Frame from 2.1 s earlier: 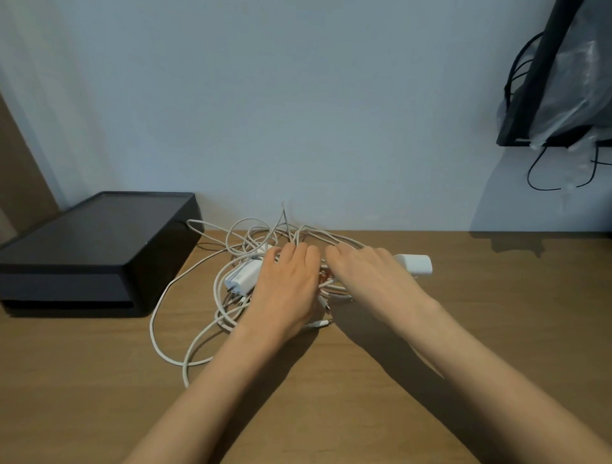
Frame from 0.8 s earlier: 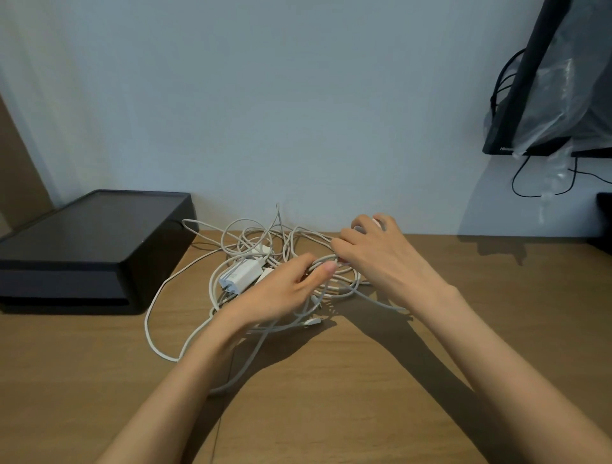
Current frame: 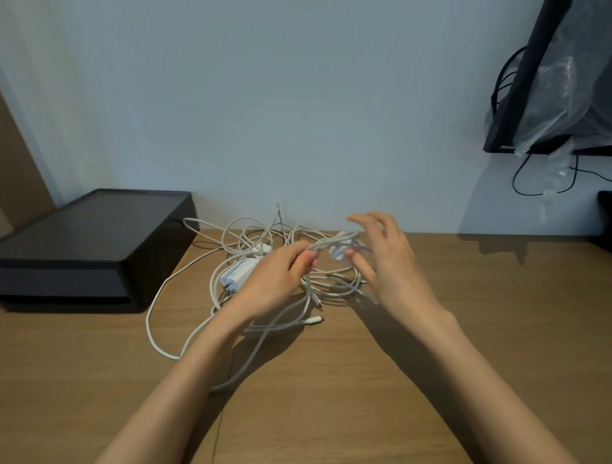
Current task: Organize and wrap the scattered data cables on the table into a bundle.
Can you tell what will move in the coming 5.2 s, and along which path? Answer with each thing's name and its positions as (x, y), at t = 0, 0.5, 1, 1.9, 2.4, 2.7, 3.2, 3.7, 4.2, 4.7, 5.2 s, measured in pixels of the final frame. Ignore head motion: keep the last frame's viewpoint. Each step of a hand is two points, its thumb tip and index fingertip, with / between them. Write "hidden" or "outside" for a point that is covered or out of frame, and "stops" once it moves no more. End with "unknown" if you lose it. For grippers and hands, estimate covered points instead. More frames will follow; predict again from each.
small white charger with cable: (337, 246) (308, 255) (315, 269) (341, 253) (318, 245) (323, 235) (293, 236) (301, 252) (305, 256) (304, 255) (311, 254)
left hand: (313, 250)/(313, 269) (294, 241)/(300, 260) (284, 269)/(295, 266) (310, 241)/(318, 229) (294, 223)/(294, 227) (288, 221)/(282, 229) (291, 232)/(279, 242) (293, 239)/(283, 246) (305, 244)/(291, 235) (302, 241)/(291, 234) (312, 249)/(301, 243)
right hand: (347, 249)/(348, 219) (353, 254)/(350, 256) (308, 227)/(304, 236) (323, 240)/(321, 252) unknown

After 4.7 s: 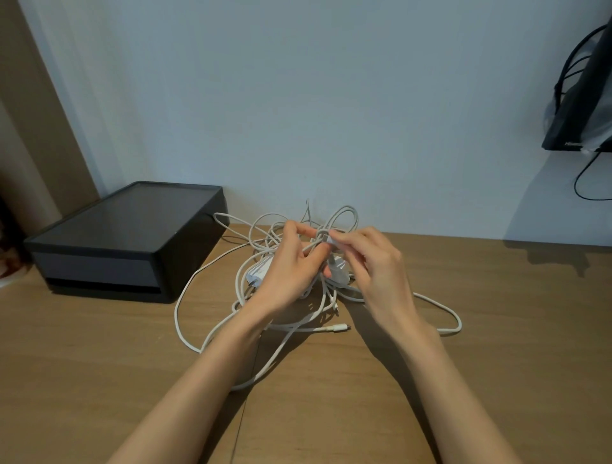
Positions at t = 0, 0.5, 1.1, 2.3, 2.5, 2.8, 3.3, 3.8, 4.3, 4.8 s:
small white charger with cable: (333, 256) (340, 256) (342, 263) (340, 273) (341, 271) (342, 269) (341, 266) (338, 263) (357, 240) (418, 244)
left hand: (331, 241)/(321, 233) (341, 250)/(331, 244) (340, 258)/(337, 251) (322, 276)/(331, 266) (323, 274)/(332, 261) (321, 269)/(334, 257) (335, 263)/(332, 254) (324, 248)/(322, 256) (343, 212)/(339, 226) (403, 248)/(403, 246)
right hand: (340, 245)/(329, 229) (342, 246)/(343, 240) (343, 253)/(349, 247) (343, 255)/(339, 254) (347, 247)/(341, 253) (358, 247)/(350, 248) (349, 247)/(340, 253) (354, 242)/(346, 250) (351, 256)/(367, 203) (431, 259)/(424, 240)

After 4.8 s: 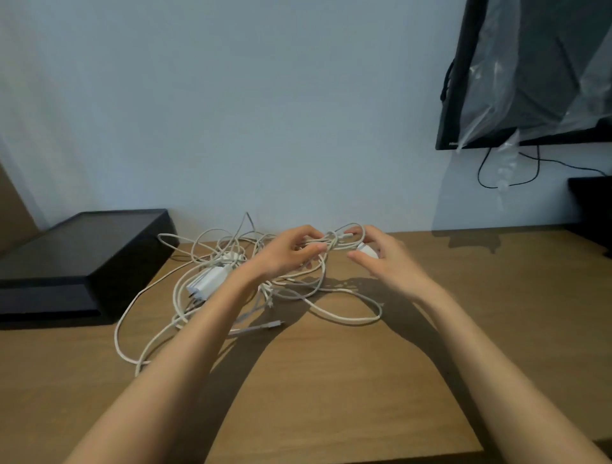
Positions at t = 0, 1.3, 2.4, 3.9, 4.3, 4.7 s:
small white charger with cable: (348, 242) (433, 236) (453, 237) stops
large white charger with cable: (208, 282) (208, 282) (208, 282) (243, 277) (250, 272) (250, 254)
left hand: (325, 245)/(326, 244) (419, 237)/(413, 221) (325, 241)/(332, 220) (228, 296)/(216, 254) (233, 290)/(220, 246) (223, 263)/(217, 237)
right hand: (349, 252)/(342, 236) (447, 241)/(455, 223) (400, 242)/(390, 232) (242, 258)/(238, 255) (242, 281)/(248, 253) (243, 259)/(238, 241)

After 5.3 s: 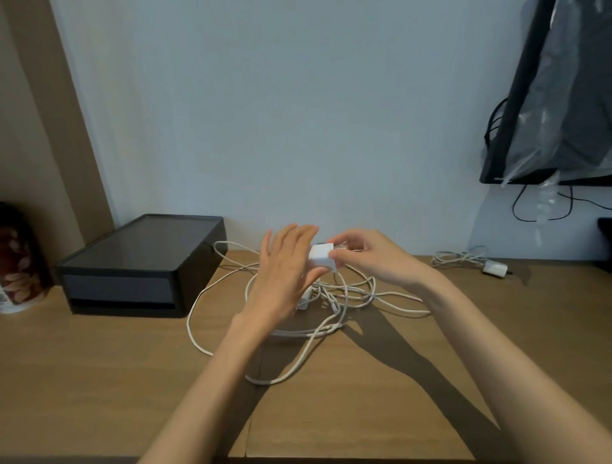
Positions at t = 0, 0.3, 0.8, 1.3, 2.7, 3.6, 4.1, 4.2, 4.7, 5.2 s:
large white charger with cable: (322, 256) (313, 240) (299, 239) (342, 306) (288, 301) (302, 301) (333, 296) (334, 293) (336, 279) (342, 287)
left hand: (326, 265)/(316, 226) (320, 243)/(312, 237) (304, 232)/(300, 232) (342, 228)/(342, 210) (254, 189)/(256, 191) (315, 170)/(321, 171) (295, 167)/(306, 159) (296, 174)/(308, 167) (296, 190)/(309, 192) (313, 201)/(327, 200)
right hand: (329, 250)/(323, 246) (358, 227)/(365, 235) (378, 200)/(371, 215) (386, 175)/(371, 186) (421, 238)/(415, 249) (316, 232)/(321, 215) (320, 244)/(314, 266) (326, 239)/(320, 262) (325, 227)/(311, 252) (336, 234)/(339, 259)

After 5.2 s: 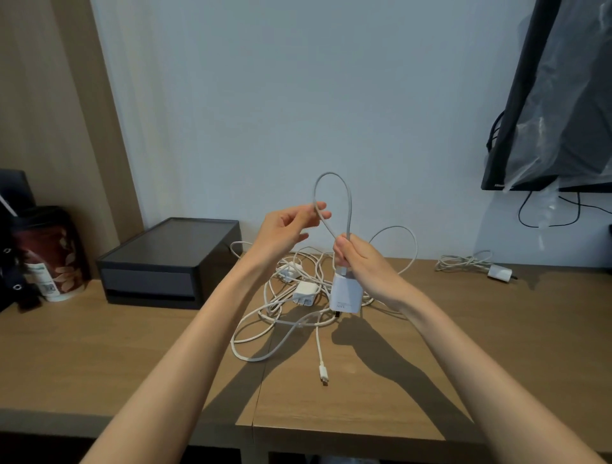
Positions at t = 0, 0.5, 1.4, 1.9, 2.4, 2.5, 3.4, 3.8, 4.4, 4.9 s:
large white charger with cable: (345, 285) (346, 294) (309, 271) (295, 237) (295, 291) (299, 290) (301, 293) (278, 301) (314, 291) (313, 291)
left hand: (315, 206)/(328, 205) (335, 233)/(335, 224) (306, 194)/(316, 200) (297, 222)/(301, 230) (334, 227)/(339, 244) (339, 226)/(344, 242) (330, 226)/(333, 249) (316, 237)/(316, 254) (333, 232)/(333, 248) (346, 233)/(344, 252)
right hand: (336, 234)/(338, 256) (321, 241)/(328, 269) (336, 248)/(328, 261) (374, 252)/(370, 271) (344, 241)/(349, 261) (344, 238)/(354, 259) (367, 218)/(363, 232) (363, 237)/(362, 259) (373, 207)/(361, 225) (381, 194)/(367, 208)

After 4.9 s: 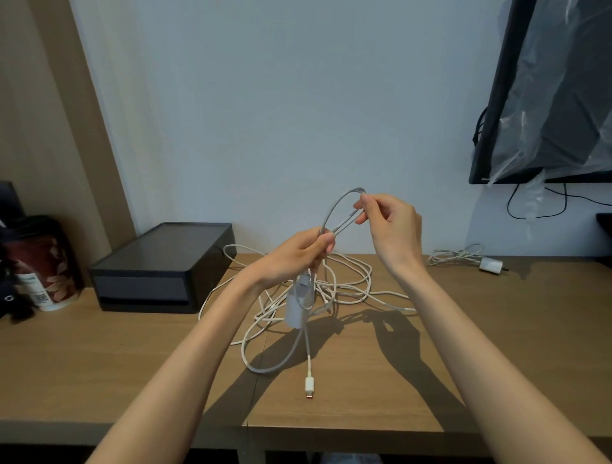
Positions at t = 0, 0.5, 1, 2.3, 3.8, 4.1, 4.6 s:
large white charger with cable: (303, 290) (278, 279) (267, 262) (288, 271) (298, 311) (303, 313) (304, 302)
left hand: (333, 232)/(332, 251) (286, 210)/(289, 227) (258, 188)/(264, 205) (298, 251)/(292, 261) (327, 260)/(333, 265) (328, 260)/(329, 276) (317, 247)/(334, 261)
right hand: (367, 192)/(354, 206) (344, 201)/(349, 204) (290, 288)/(283, 296) (313, 252)/(311, 251) (342, 256)/(345, 259) (351, 249)/(354, 259) (352, 260)/(349, 261)

